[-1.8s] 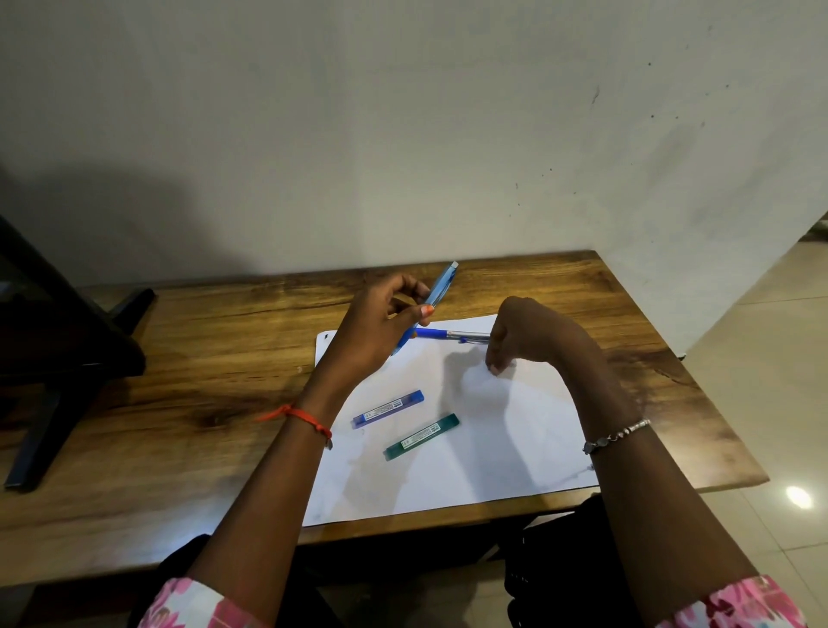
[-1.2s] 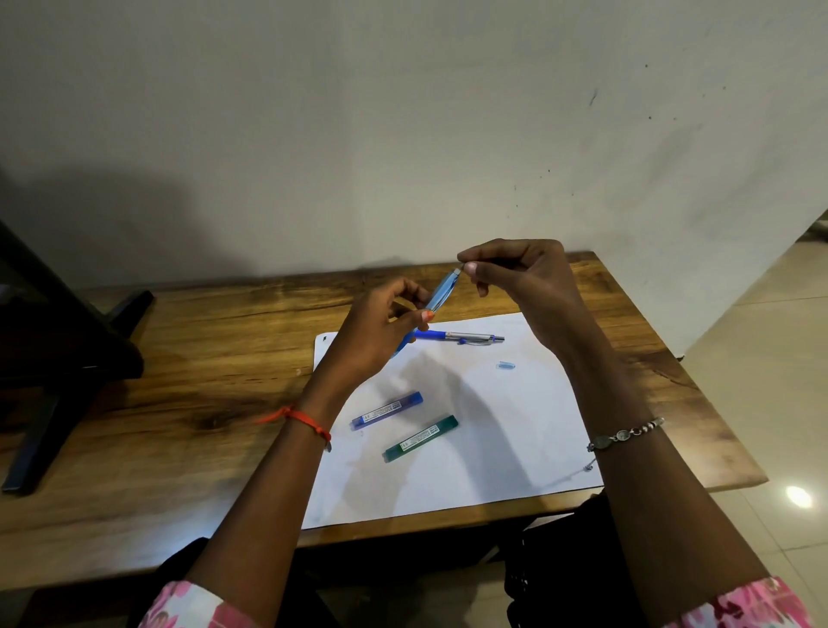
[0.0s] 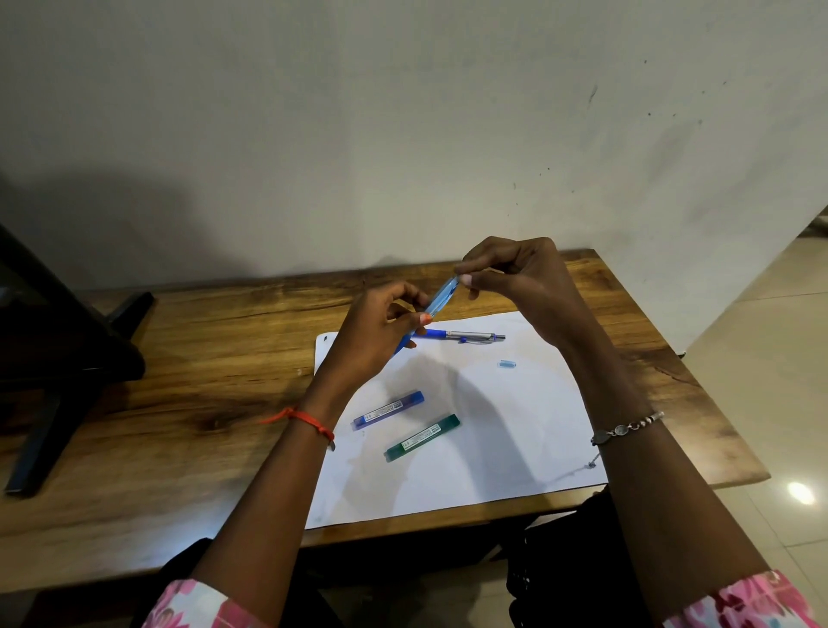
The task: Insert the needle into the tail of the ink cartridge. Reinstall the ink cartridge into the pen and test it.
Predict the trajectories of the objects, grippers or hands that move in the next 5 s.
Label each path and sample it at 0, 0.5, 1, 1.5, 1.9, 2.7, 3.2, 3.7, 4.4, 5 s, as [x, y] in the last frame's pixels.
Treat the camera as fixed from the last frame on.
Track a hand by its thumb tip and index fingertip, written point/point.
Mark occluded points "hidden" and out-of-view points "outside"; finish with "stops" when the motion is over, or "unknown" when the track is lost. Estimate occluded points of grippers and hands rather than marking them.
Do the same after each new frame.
light blue mechanical pencil: [430, 312] [430, 320] [427, 316] [429, 316] [429, 320] [431, 323] [479, 261] [541, 226] stops
small translucent blue pencil cap: [507, 364] [507, 364] [492, 320] [472, 266] [470, 271] hidden hidden hidden hidden hidden
left hand: [428, 312]/[429, 304] [433, 313]/[436, 303] [430, 308]/[431, 300] [431, 310]/[432, 302] [434, 316]/[434, 306] [437, 307]/[440, 303] [436, 282]/[454, 286] [463, 308]/[483, 318] [474, 322]/[494, 324] [483, 319]/[503, 324]
right hand: [461, 283]/[451, 260] [479, 299]/[475, 287] [504, 370]/[509, 354] [478, 272]/[470, 257] [474, 277]/[470, 262] [466, 271]/[455, 249] [505, 179]/[478, 218] [576, 142]/[560, 182] [575, 134]/[550, 174] [575, 129]/[538, 178]

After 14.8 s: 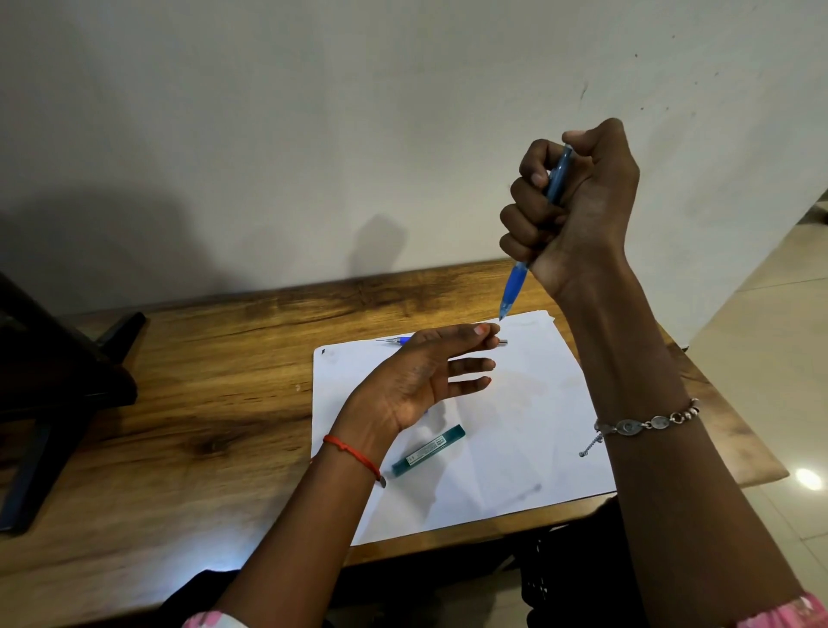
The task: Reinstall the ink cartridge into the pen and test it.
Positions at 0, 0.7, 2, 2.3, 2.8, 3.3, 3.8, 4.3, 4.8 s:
light blue mechanical pencil: [536, 232] [533, 236] [536, 232] [508, 223] [535, 215] [540, 214] [545, 217] stops
right hand: [559, 141]/[550, 187] [553, 141]/[543, 188] [559, 138]/[546, 190] [520, 142]/[496, 175] [576, 110]/[555, 215] [573, 113]/[563, 206] [580, 114]/[565, 203] stops

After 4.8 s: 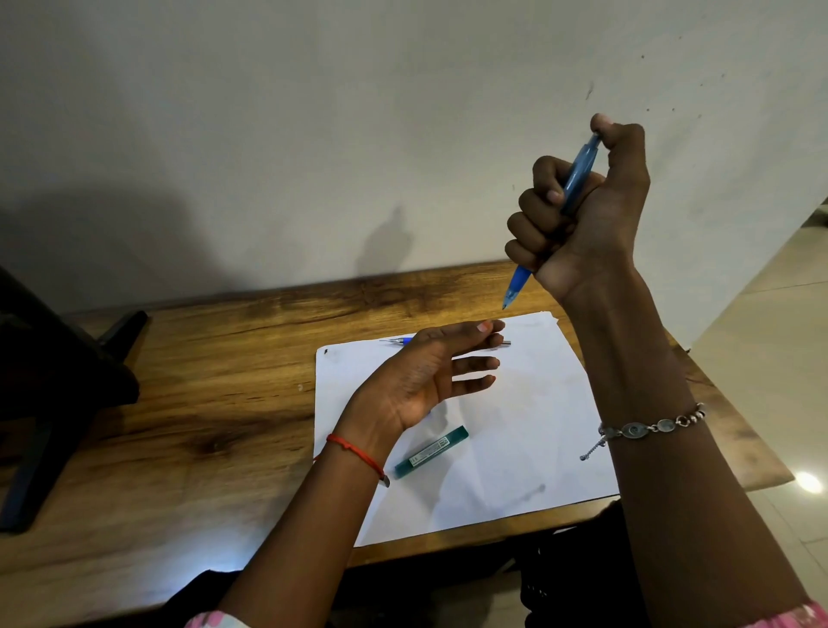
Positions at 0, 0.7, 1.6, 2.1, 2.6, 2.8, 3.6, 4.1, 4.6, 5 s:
light blue mechanical pencil: [551, 221] [553, 222] [548, 225] [551, 219] [549, 225] [552, 218] [557, 222] [559, 218] [523, 253] [497, 267]
left hand: [492, 326]/[509, 327] [491, 326]/[508, 326] [492, 326]/[508, 329] [493, 329]/[510, 329] [492, 326]/[509, 327] [493, 326]/[509, 327] [492, 326]/[514, 317] [487, 324]/[510, 308] [436, 282]/[474, 301] [408, 278]/[446, 297]
right hand: [586, 121]/[567, 203] [591, 120]/[569, 201] [585, 125]/[565, 204] [583, 121]/[561, 207] [576, 125]/[565, 203] [585, 118]/[563, 201] [599, 128]/[577, 204] [623, 124]/[565, 203] [574, 188]/[548, 232] [540, 230]/[527, 252]

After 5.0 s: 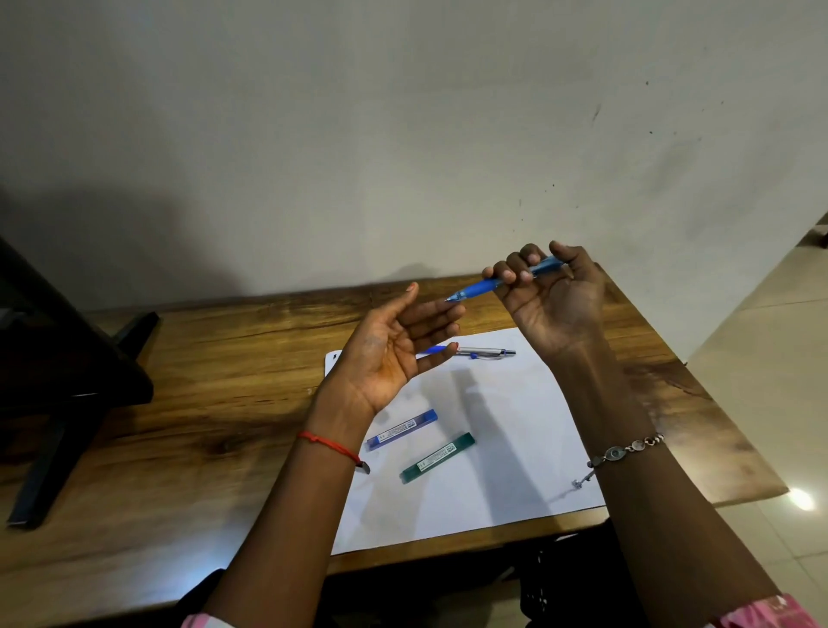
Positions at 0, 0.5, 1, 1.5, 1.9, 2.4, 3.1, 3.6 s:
light blue mechanical pencil: [507, 278] [528, 272] [550, 284] [559, 278] [523, 283] [467, 319] [449, 360] [442, 369]
left hand: [421, 287]/[458, 306] [418, 295]/[453, 306] [440, 314]/[469, 331] [451, 321]/[478, 337] [455, 314]/[467, 319] [408, 320]/[412, 320] [378, 324]/[374, 321] [375, 326]/[373, 324]
right hand: [549, 244]/[537, 265] [589, 230]/[563, 263] [605, 227]/[583, 272] [617, 220]/[589, 265] [577, 230]/[549, 268] [492, 317]/[482, 304] [468, 367]/[466, 348] [459, 376]/[464, 359]

